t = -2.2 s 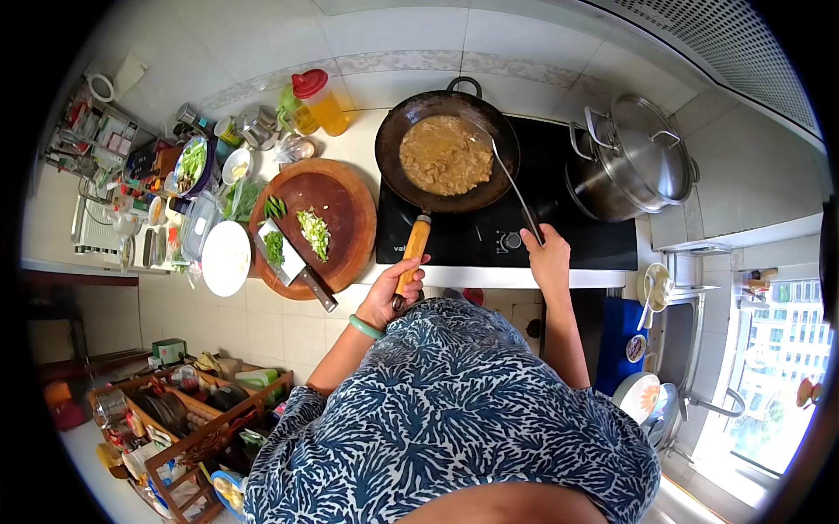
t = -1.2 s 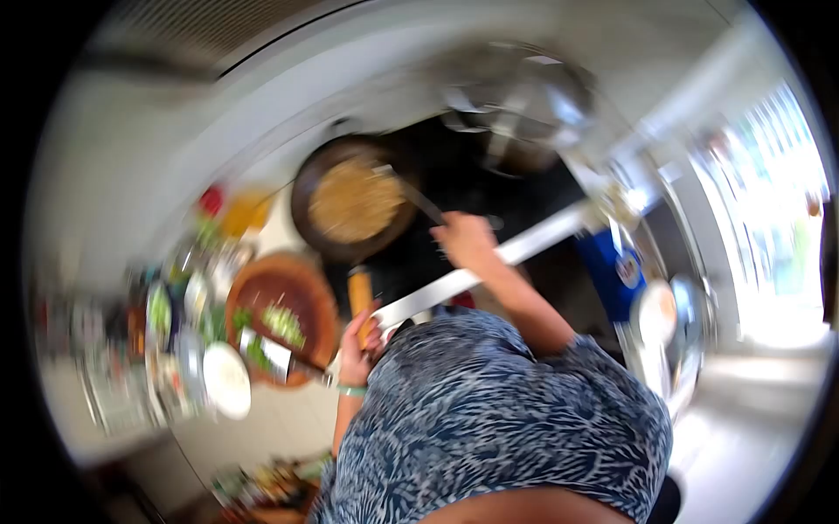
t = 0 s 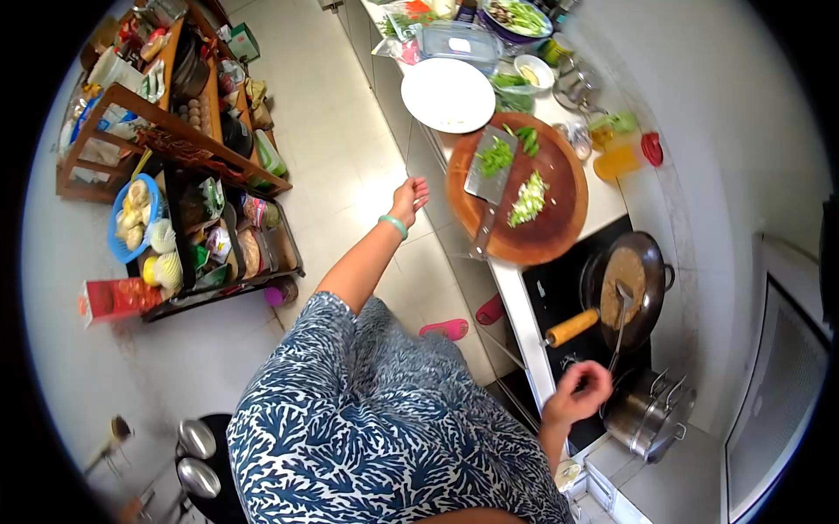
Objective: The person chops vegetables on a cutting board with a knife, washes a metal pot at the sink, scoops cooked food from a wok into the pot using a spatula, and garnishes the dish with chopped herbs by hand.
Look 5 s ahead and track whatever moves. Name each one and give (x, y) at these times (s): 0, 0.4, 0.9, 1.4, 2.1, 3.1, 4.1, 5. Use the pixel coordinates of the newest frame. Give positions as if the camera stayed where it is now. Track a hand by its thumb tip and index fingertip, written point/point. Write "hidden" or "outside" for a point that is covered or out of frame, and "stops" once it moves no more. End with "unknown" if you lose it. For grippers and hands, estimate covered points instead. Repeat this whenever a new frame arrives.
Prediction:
gold two-handled pot: hidden hidden hidden (455, 119) (466, 121) (494, 218) outside outside
grey cabinet door: (452, 249) (426, 190) (373, 220) (397, 279) (386, 267) hidden hidden hidden
left hand: (412, 178)/(424, 180) (423, 118)/(436, 129) (353, 213)/(352, 212) (351, 287)/(347, 283) (345, 273)/(344, 271) (426, 164)/(451, 187) outside outside/(529, 520)
right hand: (576, 366)/(589, 360) (364, 285)/(365, 260) (383, 173)/(394, 170) (464, 135)/(453, 141) (476, 132)/(468, 128) (503, 288)/(488, 282) outside (464, 516)/(448, 510)

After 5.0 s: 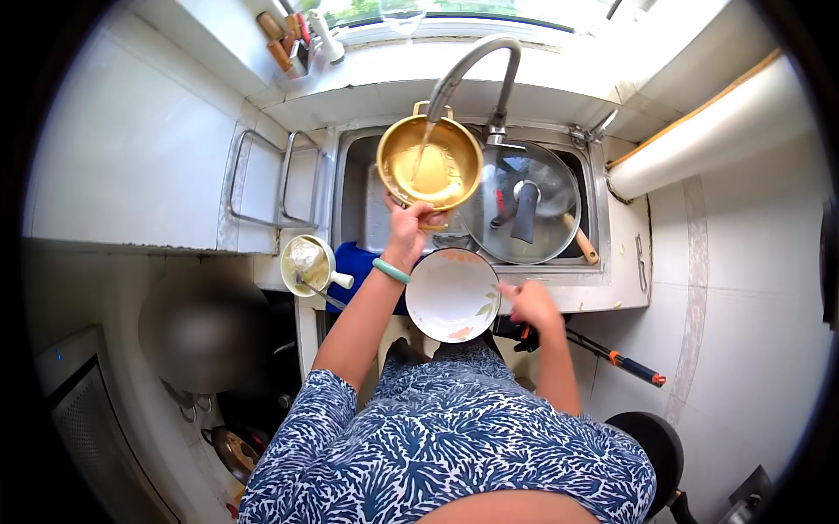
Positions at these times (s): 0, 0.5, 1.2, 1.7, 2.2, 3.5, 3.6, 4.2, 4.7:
gold two-handled pot: (429, 164) (420, 179) (392, 212) (394, 220) (341, 211) (320, 183) (321, 195) (302, 240) (308, 353)
white bowl with flower pattern: (452, 295) (481, 318) (619, 288) (628, 281) (628, 286) (628, 286) (628, 286) (628, 286) hidden
left hand: (429, 208)/(401, 183) (406, 219)/(407, 196) (389, 247)/(395, 230) (383, 253)/(395, 241) (339, 241)/(308, 213) (307, 240)/(293, 196) (309, 248)/(293, 206) (311, 283)/(277, 252) (330, 388)/(332, 369)
right hand: (499, 288)/(513, 305) (516, 336)/(515, 313) (607, 318)/(606, 313) (626, 304)/(628, 321) (532, 161)/(517, 175) (512, 185)/(506, 196) (510, 196)/(503, 207) (494, 230)/(487, 242) (414, 255)/(418, 264)

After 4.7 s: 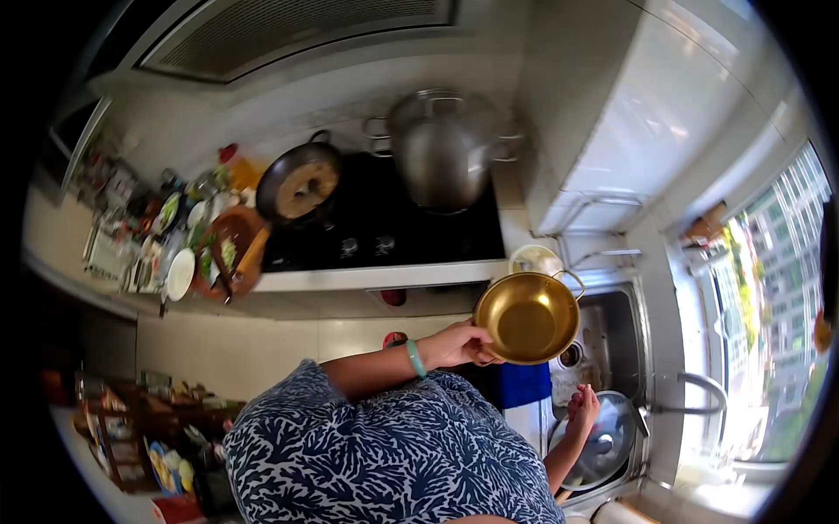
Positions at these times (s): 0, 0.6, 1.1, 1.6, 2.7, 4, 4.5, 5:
metal spatula: (319, 203) (319, 203) (319, 203) (320, 206) (260, 156) (268, 191) (262, 195) (248, 194)
gold two-handled pot: (527, 317) (217, 261) (154, 252) (225, 230) (236, 223) stops
round stove knob: (349, 246) (349, 246) (338, 246) (310, 238) stops
left hand: (487, 339)/(499, 335) (193, 301)/(204, 298) (145, 287)/(152, 280) (224, 250)/(227, 248) (237, 248)/(247, 245) (226, 250)/(232, 249) stops
right hand: (590, 384)/(580, 387) (355, 266)/(356, 247) (357, 250)/(367, 245) (382, 230)/(392, 251) (303, 149)/(320, 148) (320, 203)/(327, 220) (316, 205)/(323, 222) (302, 201)/(310, 219)

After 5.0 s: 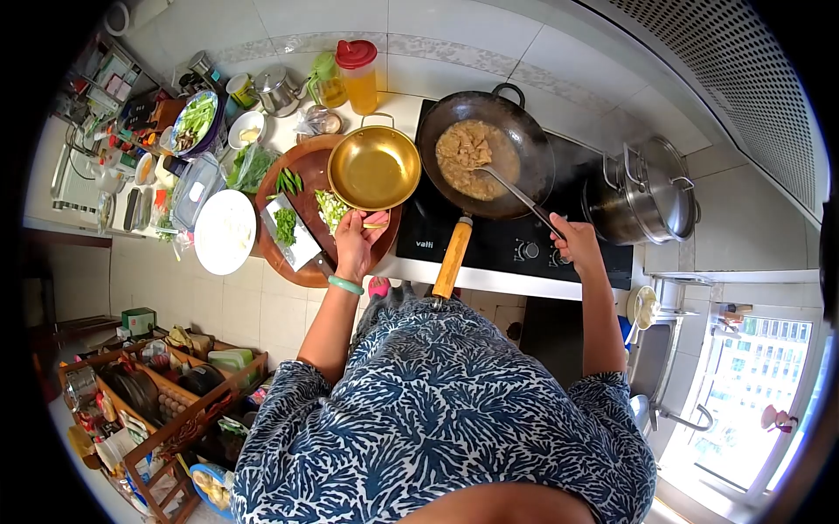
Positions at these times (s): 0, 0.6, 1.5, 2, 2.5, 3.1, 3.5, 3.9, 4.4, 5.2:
metal spatula: (515, 191) (429, 181) (554, 168) (537, 169) (525, 187) (516, 182) (454, 179) (439, 169) (544, 182) (524, 193)
left hand: (354, 212)/(366, 212) (356, 211)/(367, 210) (358, 219)/(368, 217) (354, 221)/(366, 220) (355, 222)/(367, 220) (357, 222)/(369, 220) (359, 226)/(369, 223) (365, 233)/(372, 228) stops
right hand: (553, 215)/(555, 239) (467, 195)/(487, 211) (600, 184)/(609, 211) (566, 178)/(575, 199) (562, 207)/(567, 230) (562, 208)/(566, 231) (510, 195)/(520, 221) (480, 206)/(507, 211) (594, 202)/(597, 230) (556, 208)/(560, 231)

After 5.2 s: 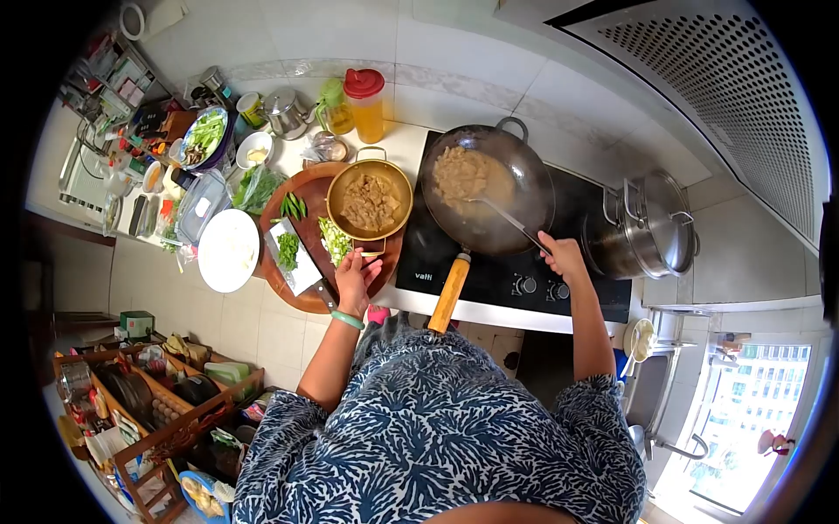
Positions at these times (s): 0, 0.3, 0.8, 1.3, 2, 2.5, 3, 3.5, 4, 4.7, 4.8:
metal spatula: (509, 219) (512, 224) (507, 220) (438, 216) (533, 214) (531, 210) (523, 221) (520, 221) (446, 214) (554, 229) (569, 240)
left hand: (357, 252)/(362, 249) (357, 252)/(362, 249) (357, 253)/(363, 249) (361, 256)/(366, 252) (364, 258)/(370, 254) (363, 257)/(369, 254) (363, 259)/(369, 256) (367, 260)/(373, 256) (368, 270)/(378, 263) (464, 305)/(469, 305) (465, 306)/(470, 305)
right hand: (540, 234)/(545, 256) (547, 247)/(548, 270) (550, 246)/(552, 269) (476, 240)/(497, 246) (577, 236)/(579, 261) (562, 219)/(570, 239) (556, 239)/(560, 261) (564, 242)/(568, 265) (487, 238)/(512, 246) (599, 237)/(609, 264) (612, 239)/(625, 264)

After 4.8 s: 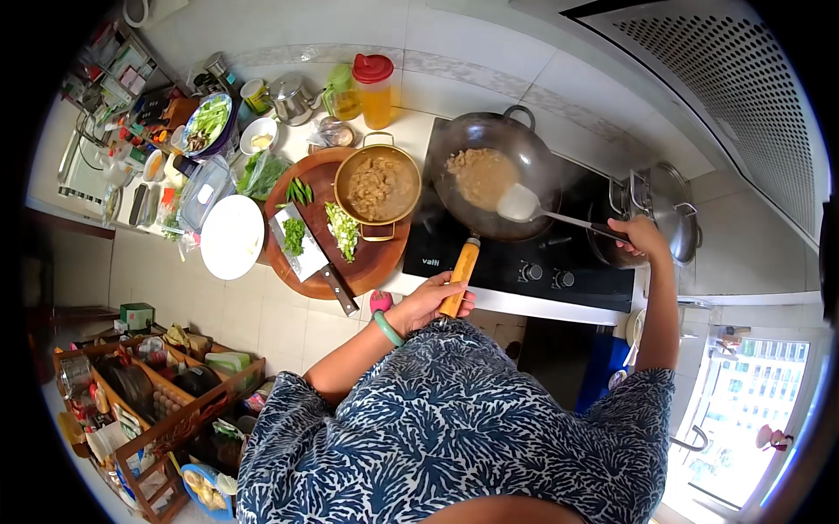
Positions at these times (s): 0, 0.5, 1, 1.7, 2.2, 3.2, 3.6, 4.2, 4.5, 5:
black wok with wooden handle: (496, 177) (496, 176) (500, 178) (502, 180) (500, 177) (511, 197) (484, 191) (450, 186) (445, 182) (449, 188)
metal spatula: (566, 219) (517, 188) (531, 195) (490, 193) (460, 191) (600, 206) (525, 159) (410, 140) (375, 146) (379, 145)
left hand: (463, 282)/(468, 282) (464, 283)/(469, 282) (466, 286)/(473, 285) (471, 289)/(475, 286) (493, 274)/(479, 279) (471, 339)/(467, 326) (407, 341)/(402, 328) (367, 327)/(367, 315) stops
right hand: (609, 218)/(622, 243) (550, 202)/(559, 225) (571, 217)/(574, 241) (544, 209)/(552, 235) (502, 226)/(528, 232) (649, 228)/(661, 236) (571, 111)/(591, 97) (432, 93)/(440, 77) (396, 104)/(406, 92) (402, 97)/(418, 85)

